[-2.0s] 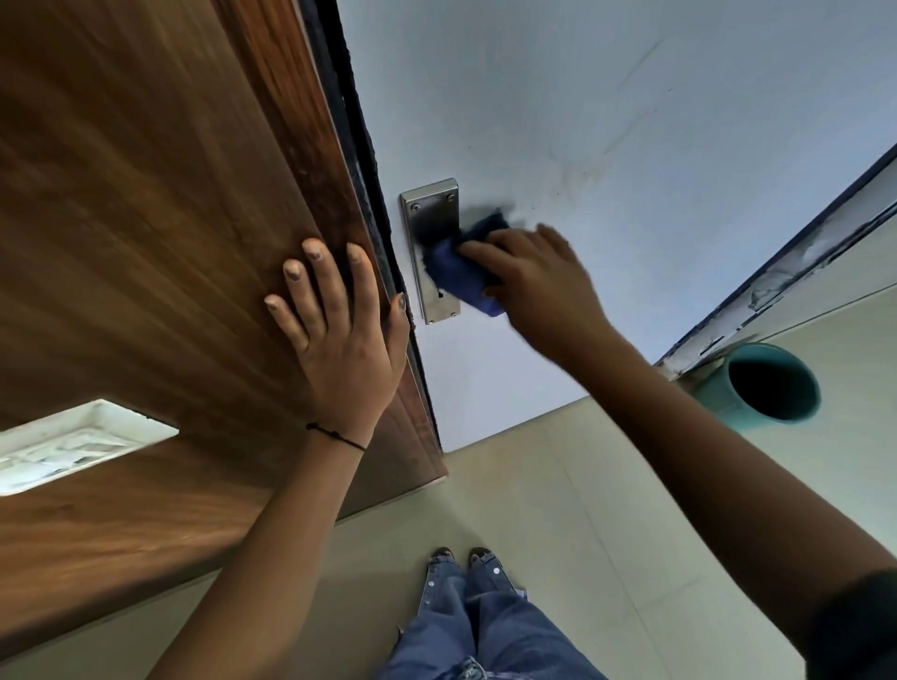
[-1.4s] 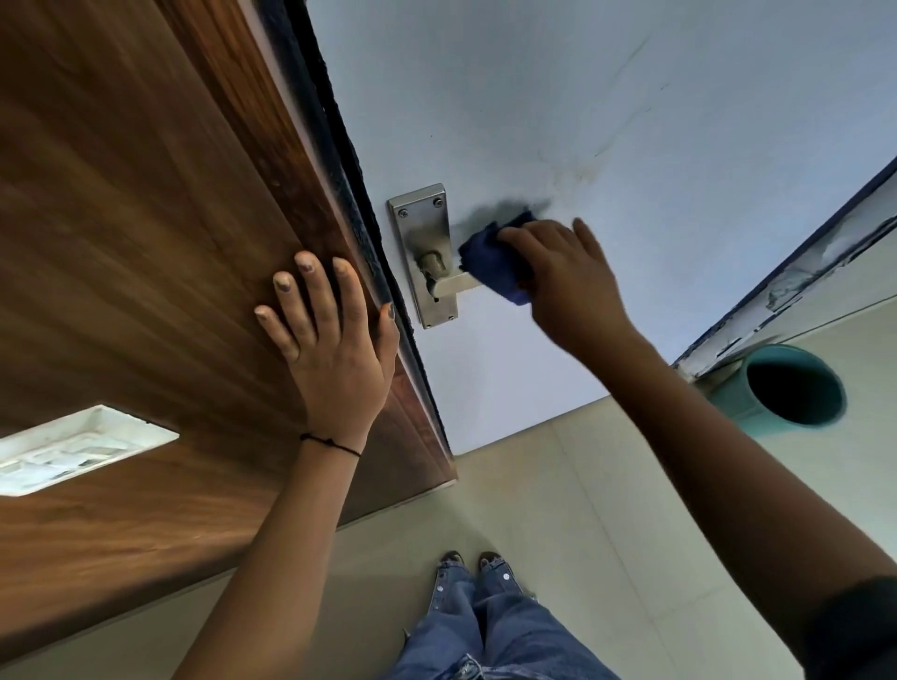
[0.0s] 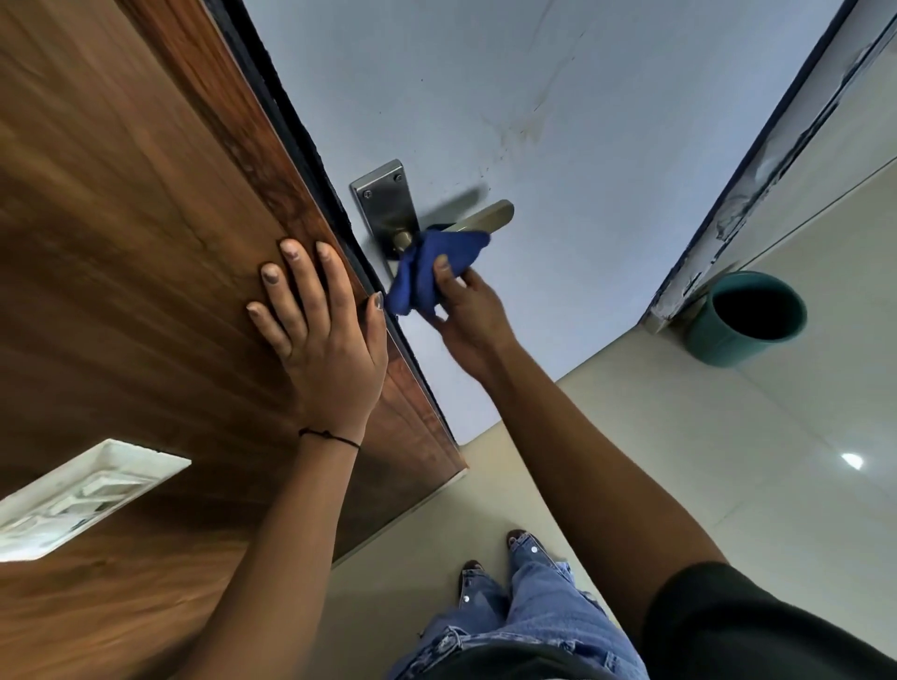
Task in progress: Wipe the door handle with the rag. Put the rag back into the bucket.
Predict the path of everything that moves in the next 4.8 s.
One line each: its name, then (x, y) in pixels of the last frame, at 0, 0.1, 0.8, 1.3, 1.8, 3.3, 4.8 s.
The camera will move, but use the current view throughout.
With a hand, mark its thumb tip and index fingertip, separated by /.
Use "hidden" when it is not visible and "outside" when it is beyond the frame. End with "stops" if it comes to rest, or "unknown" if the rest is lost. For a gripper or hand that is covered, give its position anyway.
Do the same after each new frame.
dark blue rag: (432, 266) (422, 274) (404, 254) (465, 233) (428, 250) (805, 188) (724, 332)
left hand: (364, 291)/(313, 243) (365, 289)/(316, 245) (363, 289)/(313, 242) (369, 293)/(321, 243) (370, 294)/(322, 248) (756, 176)/(758, 158) (713, 330)/(711, 333)
right hand: (438, 263)/(431, 262) (422, 273)/(422, 270) (421, 284)/(405, 236) (486, 244)/(475, 204) (438, 255)/(449, 231) (807, 186)/(801, 170) (741, 336)/(735, 337)

